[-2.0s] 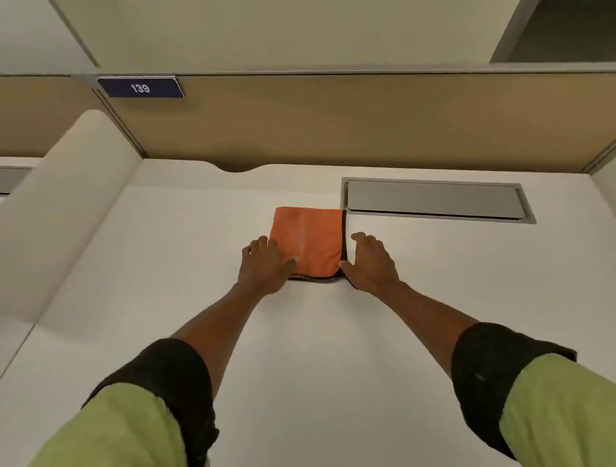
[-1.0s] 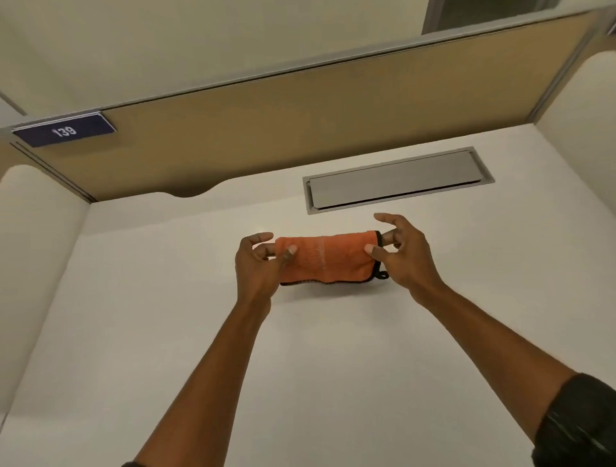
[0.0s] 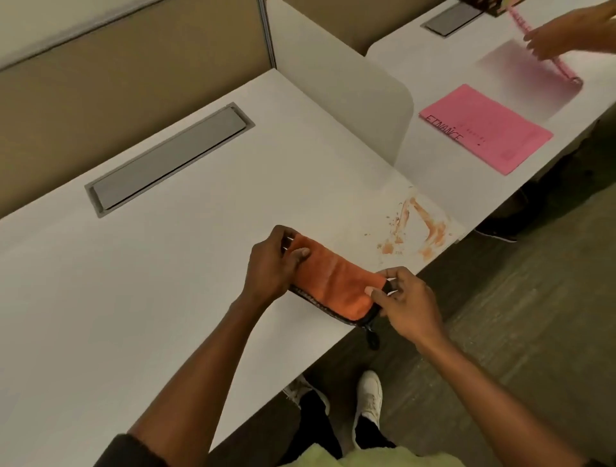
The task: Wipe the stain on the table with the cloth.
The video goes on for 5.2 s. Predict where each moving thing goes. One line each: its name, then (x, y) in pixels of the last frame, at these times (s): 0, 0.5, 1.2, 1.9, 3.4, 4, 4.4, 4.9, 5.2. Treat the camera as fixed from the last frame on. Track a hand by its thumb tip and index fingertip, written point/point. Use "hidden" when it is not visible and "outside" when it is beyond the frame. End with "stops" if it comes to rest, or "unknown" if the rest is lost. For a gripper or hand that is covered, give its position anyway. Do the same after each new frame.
orange cloth with black trim: (335, 281) (334, 273) (359, 273) (374, 243) (368, 266) (363, 226) (406, 208) (404, 206) (399, 210)
left hand: (305, 247)/(298, 237) (305, 279)/(277, 257) (306, 289)/(283, 267) (309, 288)/(284, 267) (313, 288)/(286, 266) stops
right hand: (367, 290)/(378, 277) (345, 299)/(341, 264) (345, 296)/(335, 257) (368, 256)/(356, 220) (354, 277)/(348, 243) (350, 232)/(343, 202) (387, 200)/(408, 183) (381, 198)/(398, 177) (375, 203)/(392, 180)

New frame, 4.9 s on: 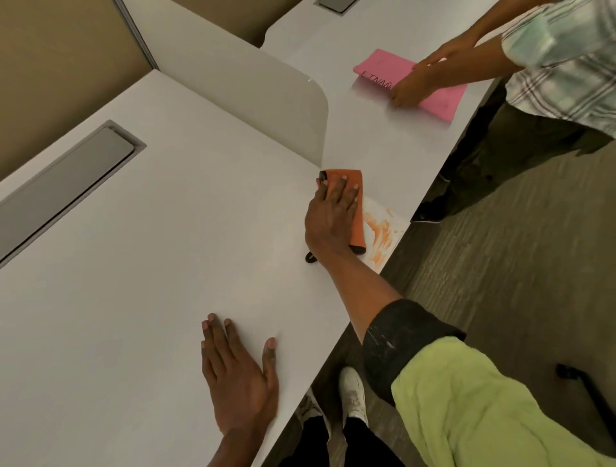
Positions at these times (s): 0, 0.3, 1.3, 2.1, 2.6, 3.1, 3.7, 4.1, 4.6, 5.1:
orange cloth with black trim: (342, 212) (338, 218) (353, 236) (354, 251) (349, 251) (338, 247) (347, 259) (345, 223) (347, 218) (344, 223)
left hand: (267, 339)/(223, 321) (266, 339)/(222, 321) (268, 341)/(224, 321) (288, 335)/(244, 313) (313, 320)/(271, 298) (298, 322)/(271, 299) stops
right hand: (316, 208)/(329, 182) (311, 216)/(323, 187) (336, 239)/(331, 204) (334, 260)/(339, 217) (331, 273)/(331, 226) (327, 262)/(319, 218) (344, 271)/(328, 234) (343, 230)/(328, 195) (351, 220)/(328, 195) (345, 227)/(321, 200)

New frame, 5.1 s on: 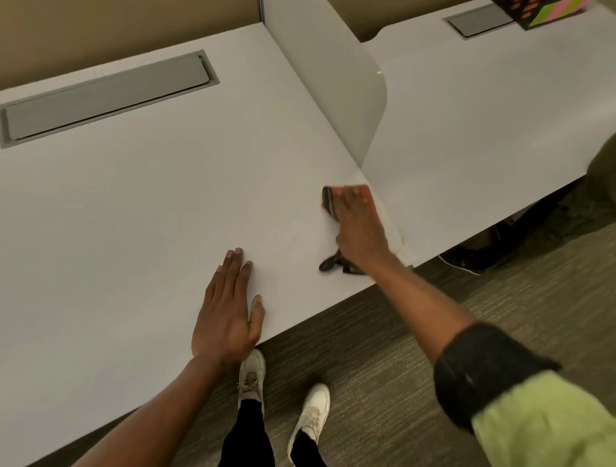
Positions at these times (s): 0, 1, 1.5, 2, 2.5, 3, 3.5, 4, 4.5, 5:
orange cloth with black trim: (352, 227) (394, 267) (354, 290) (323, 320) (369, 269) (379, 236) (350, 259) (292, 280) (339, 226) (340, 279)
left hand: (257, 295)/(247, 261) (259, 295)/(247, 260) (259, 295)/(248, 260) (256, 294)/(246, 259) (254, 293)/(247, 261) (249, 290)/(245, 259) (248, 291)/(244, 261) (241, 290)/(225, 260) (240, 290)/(229, 258) (231, 297)/(220, 259)
right hand: (351, 230)/(341, 195) (388, 283)/(376, 240) (341, 291)/(329, 261) (319, 339)/(304, 298) (362, 274)/(357, 237) (379, 236)/(371, 203) (350, 261)/(331, 228) (288, 290)/(257, 249) (331, 228)/(325, 189) (334, 284)/(312, 245)

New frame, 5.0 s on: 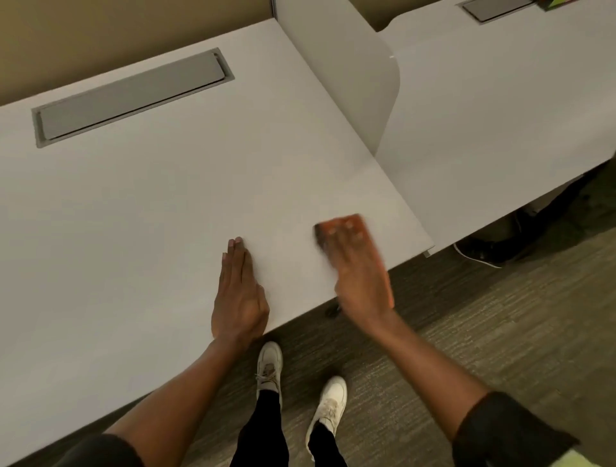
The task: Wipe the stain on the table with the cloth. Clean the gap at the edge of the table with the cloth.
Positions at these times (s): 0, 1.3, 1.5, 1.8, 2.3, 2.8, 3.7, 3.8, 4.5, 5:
orange cloth with black trim: (355, 263) (327, 286) (306, 271) (313, 320) (333, 341) (384, 341) (393, 276) (404, 271) (392, 283) (445, 300)
left hand: (250, 281)/(238, 245) (240, 296)/(234, 262) (238, 299)/(233, 266) (222, 313)/(224, 273) (236, 297)/(235, 263) (364, 254)/(368, 230) (365, 248)/(375, 230) (366, 249)/(374, 230) (369, 248)/(371, 228) (372, 246)/(372, 226)
right hand: (350, 268)/(328, 230) (319, 289)/(290, 255) (288, 269)/(271, 234) (298, 325)/(274, 291) (320, 349)/(304, 302) (391, 341)/(413, 319) (404, 274)/(429, 255) (417, 269)/(443, 251) (405, 276)/(426, 255) (459, 287)/(470, 264)

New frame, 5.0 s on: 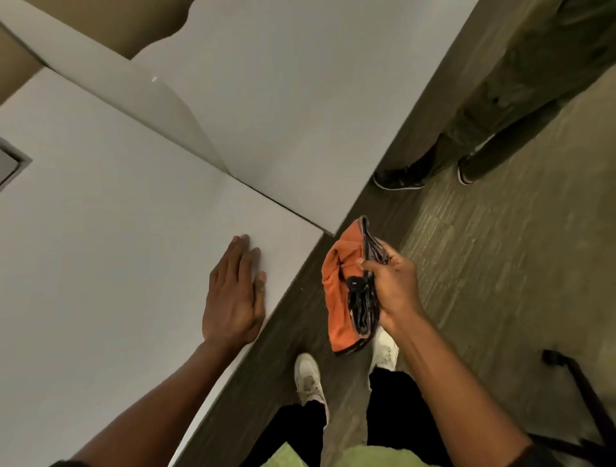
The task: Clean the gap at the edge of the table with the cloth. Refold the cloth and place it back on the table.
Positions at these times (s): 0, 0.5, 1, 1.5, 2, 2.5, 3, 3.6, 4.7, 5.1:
orange cloth with black trim: (351, 286) (361, 250) (357, 231) (325, 221) (311, 220) (345, 245) (291, 209) (305, 218) (371, 295) (270, 389)
left hand: (261, 272)/(256, 249) (265, 267)/(253, 243) (276, 256)/(259, 245) (276, 256)/(260, 245) (275, 256)/(257, 245) (274, 259)/(256, 247) (274, 258)/(255, 244) (275, 258)/(256, 243) (294, 288)/(288, 290) (228, 389)/(268, 382)
right hand: (358, 266)/(357, 240) (360, 239)/(346, 213) (354, 221)/(334, 197) (319, 212)/(294, 195) (304, 211)/(282, 198) (344, 235)/(316, 212) (286, 200)/(260, 183) (299, 208)/(273, 192) (363, 284)/(333, 278) (266, 382)/(220, 372)

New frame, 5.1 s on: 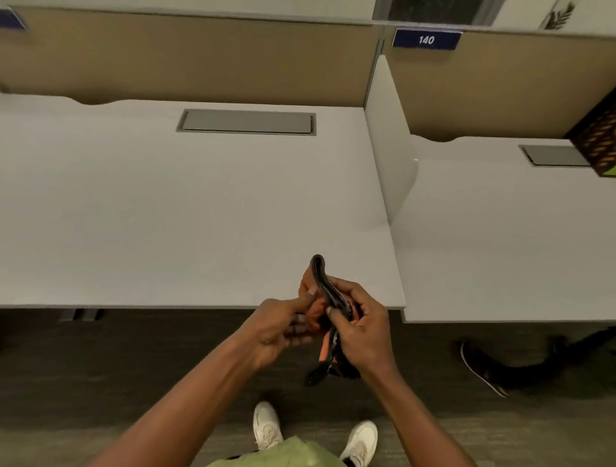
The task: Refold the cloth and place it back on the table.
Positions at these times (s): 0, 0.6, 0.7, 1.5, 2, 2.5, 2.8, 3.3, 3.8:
orange cloth with black trim: (326, 313) (229, 276) (234, 256) (219, 193) (179, 171) (118, 142) (103, 140) (140, 149) (146, 150)
left hand: (315, 291)/(322, 314) (230, 264)/(225, 256) (220, 256)/(216, 246) (192, 204)/(183, 191) (142, 169)/(133, 156) (78, 144)/(74, 132) (74, 125)/(67, 117) (125, 158)/(125, 132) (137, 169)/(132, 142)
right hand: (329, 308)/(326, 279) (225, 270)/(241, 253) (243, 252)/(251, 237) (262, 172)/(244, 150) (228, 149)/(212, 132) (166, 134)/(156, 118) (149, 128)/(145, 113) (152, 154)/(164, 142) (148, 164)/(165, 138)

